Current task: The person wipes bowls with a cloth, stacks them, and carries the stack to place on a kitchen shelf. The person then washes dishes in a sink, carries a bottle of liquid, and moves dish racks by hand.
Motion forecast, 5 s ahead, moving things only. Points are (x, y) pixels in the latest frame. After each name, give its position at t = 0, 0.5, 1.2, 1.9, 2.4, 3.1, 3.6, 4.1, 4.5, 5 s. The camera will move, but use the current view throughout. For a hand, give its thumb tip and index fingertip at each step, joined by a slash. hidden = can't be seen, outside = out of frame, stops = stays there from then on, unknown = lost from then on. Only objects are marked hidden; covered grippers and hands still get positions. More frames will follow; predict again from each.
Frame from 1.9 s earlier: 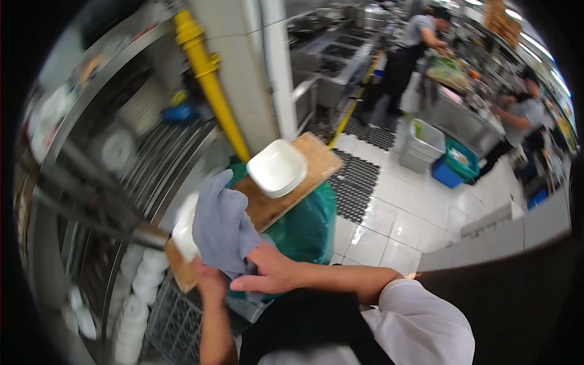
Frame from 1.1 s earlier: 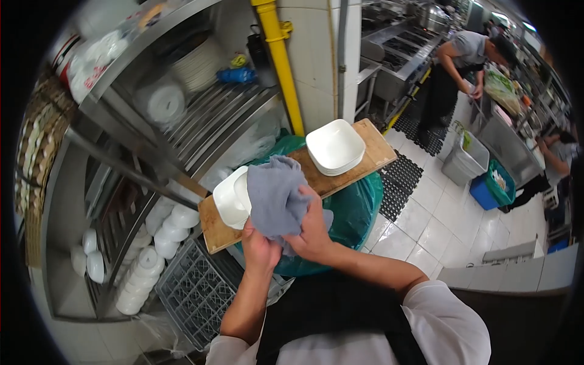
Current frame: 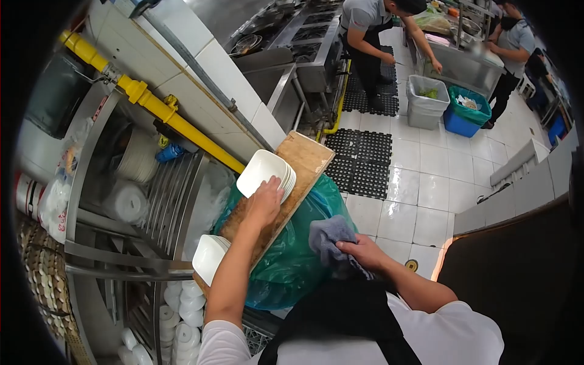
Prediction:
grey-blue cloth: (333, 243) (303, 258) (202, 258) (203, 278) (200, 263) (252, 290) (284, 273) (273, 282) (272, 282) (232, 265)
white square bowl: (210, 257) (210, 257) (210, 257) (210, 257) (210, 257) (210, 257) (210, 258) (209, 258) (209, 257) (187, 269)
left hand: (280, 191)/(276, 180) (272, 204)/(257, 187) (228, 275)/(193, 276) (225, 276)/(189, 282) (228, 275)/(192, 281) (227, 275)/(220, 269) (221, 279)/(222, 271) (220, 282)/(219, 278) (226, 280)/(222, 270) (188, 279)/(189, 265)
right hand: (339, 244)/(333, 243) (311, 260)/(309, 258) (209, 267)/(204, 247) (207, 283)/(205, 276) (219, 283)/(217, 263) (264, 295)/(258, 290) (298, 272)/(282, 256) (288, 279)/(272, 265) (286, 277)/(269, 261) (254, 285)/(236, 249)

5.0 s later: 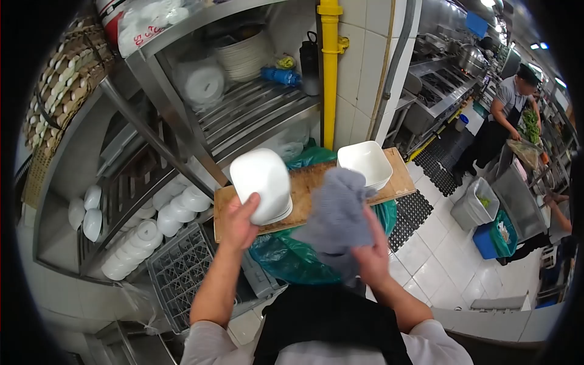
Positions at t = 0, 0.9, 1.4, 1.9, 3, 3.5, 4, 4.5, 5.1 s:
grey-blue cloth: (338, 217) (305, 253) (376, 261) (374, 261) (254, 189) (257, 199) (259, 203) (305, 241) (345, 247)
white square bowl: (260, 184) (315, 181) (370, 155) (364, 161) stops
left hand: (256, 195)/(264, 182) (309, 205)/(313, 185) (377, 176)/(376, 168) (373, 189)/(374, 176) (264, 220)/(228, 201) (271, 218)/(228, 200) (268, 218)/(228, 199) (267, 222)/(261, 210) (277, 213)/(276, 203)
right hand: (348, 248)/(354, 207) (313, 243)/(306, 241) (383, 257)/(371, 253) (382, 262)/(370, 254) (254, 214)/(259, 192) (252, 194)/(251, 189) (260, 220)/(262, 200) (317, 233)/(308, 225) (361, 241)/(349, 230)

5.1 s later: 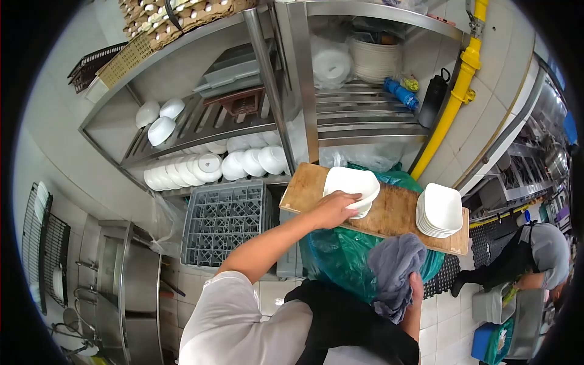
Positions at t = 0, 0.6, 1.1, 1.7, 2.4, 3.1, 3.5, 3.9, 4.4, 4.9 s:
grey-blue cloth: (396, 272) (408, 228) (394, 281) (391, 294) (346, 190) (354, 193) (343, 201) (361, 230) (376, 277) (375, 205)
white square bowl: (351, 187) (387, 209) (449, 201) (444, 206) stops
white square bowl: hidden (346, 188) (346, 188) (346, 188) (346, 188) (346, 188) (346, 188) (346, 188) (354, 188) (366, 191)
left hand: (357, 212)/(359, 202) (372, 241)/(385, 226) (444, 228)/(444, 223) (437, 234)/(446, 214) (345, 216)/(318, 178) (342, 214)/(320, 180) (333, 211)/(320, 181) (341, 218)/(343, 202) (356, 215)/(359, 203) (358, 224)/(369, 214)
right hand: (413, 273)/(406, 259) (421, 207)/(411, 197) (399, 271)/(391, 267) (390, 300)/(388, 288) (335, 199)/(349, 177) (340, 187)/(350, 173) (331, 208)/(340, 190) (377, 229)/(367, 219) (394, 281)/(386, 270) (364, 220)/(385, 191)

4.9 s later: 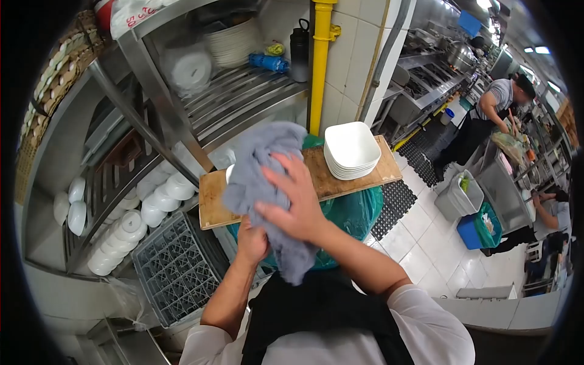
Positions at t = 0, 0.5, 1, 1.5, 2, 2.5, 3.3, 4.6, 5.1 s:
grey-blue cloth: (266, 187) (294, 252) (350, 248) (328, 248) (242, 173) (245, 200) (244, 181) (273, 182) (308, 236)
white square bowl: (261, 174) (275, 171) (355, 142) stops
white square bowl: (231, 173) (231, 173) (231, 173) (231, 173) (231, 173) (231, 173) (231, 173) (272, 215) (279, 176)
left hand: (265, 211)/(272, 196) (278, 192)/(284, 179) (366, 164)/(363, 157) (349, 173)/(344, 148) (253, 206)/(222, 186) (259, 210)/(232, 186) (254, 209)/(234, 186) (271, 229)/(280, 215) (278, 196)/(283, 179)
right hand: (264, 206)/(269, 168) (287, 228)/(281, 228) (355, 246)/(345, 244) (327, 258)/(320, 245) (248, 188)/(247, 162) (245, 202)/(243, 195) (246, 181)/(244, 178) (272, 178)/(271, 153) (298, 223)/(302, 212)

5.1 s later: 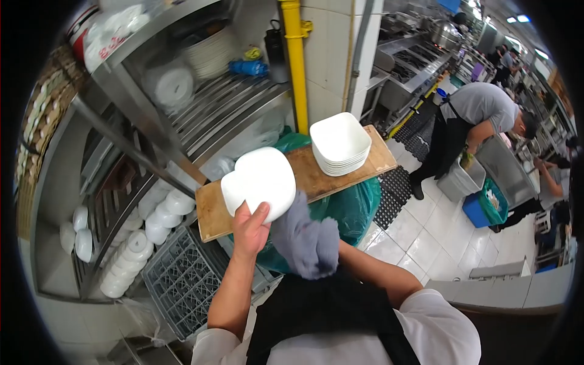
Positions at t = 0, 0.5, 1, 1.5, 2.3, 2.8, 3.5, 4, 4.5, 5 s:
grey-blue cloth: (305, 237) (348, 244) (326, 247) (236, 183) (244, 193) (241, 201) (318, 243) (250, 209) (276, 248) (342, 243)
white square bowl: (265, 183) (340, 133) (341, 137) (341, 137) (341, 137) (341, 137) (341, 137) (341, 137) (341, 137) hidden
white square bowl: (232, 193) (232, 193) (232, 193) (232, 193) (232, 193) (232, 193) (250, 185) (242, 189) (232, 196) (333, 126)
left hand: (266, 203)/(269, 186) (350, 156)/(350, 147) (335, 169)/(328, 144) (251, 214)/(221, 199) (250, 214)/(225, 198) (251, 213)/(233, 196) (264, 209)/(261, 195) (253, 219)/(256, 201) (236, 217)/(238, 198) (348, 147)/(348, 136)
right hand: (293, 226)/(296, 215) (347, 245)/(340, 239) (337, 269)/(321, 247) (247, 198)/(238, 167) (241, 192)/(242, 172) (240, 203)/(238, 196) (336, 237)/(322, 235) (256, 226)/(250, 191) (259, 243)/(253, 225) (337, 242)/(332, 238)

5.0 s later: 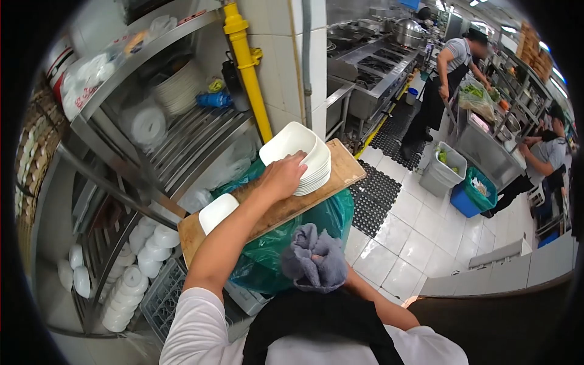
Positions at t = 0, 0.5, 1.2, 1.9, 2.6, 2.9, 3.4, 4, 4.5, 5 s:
grey-blue cloth: (314, 259) (312, 258) (214, 213) (220, 221) (258, 250) (295, 262) (263, 222) (239, 230) (281, 254) (305, 250)
white square bowl: (288, 148) (300, 154) (300, 154) (300, 154) (300, 154) (300, 154) (300, 154) (300, 154) hidden hidden
white square bowl: (217, 213) (217, 213) (217, 213) (217, 213) (217, 213) (224, 214) (221, 211) (200, 228) (272, 147) (299, 151)
left hand: (304, 166)/(304, 155) (314, 182)/(305, 157) (234, 239)/(203, 227) (229, 236)/(202, 227) (234, 238)/(230, 226) (238, 235)/(234, 224) (222, 233)/(228, 228) (200, 243)/(205, 231) (289, 170)/(288, 157) (316, 173)/(310, 162)
right hand: (309, 258)/(304, 255) (310, 261)/(306, 261) (218, 229)/(213, 207) (226, 235)/(223, 218) (268, 246)/(257, 244) (310, 253)/(294, 256) (261, 261)/(255, 228) (233, 249)/(227, 233) (283, 270)/(281, 261) (306, 265)/(304, 257)

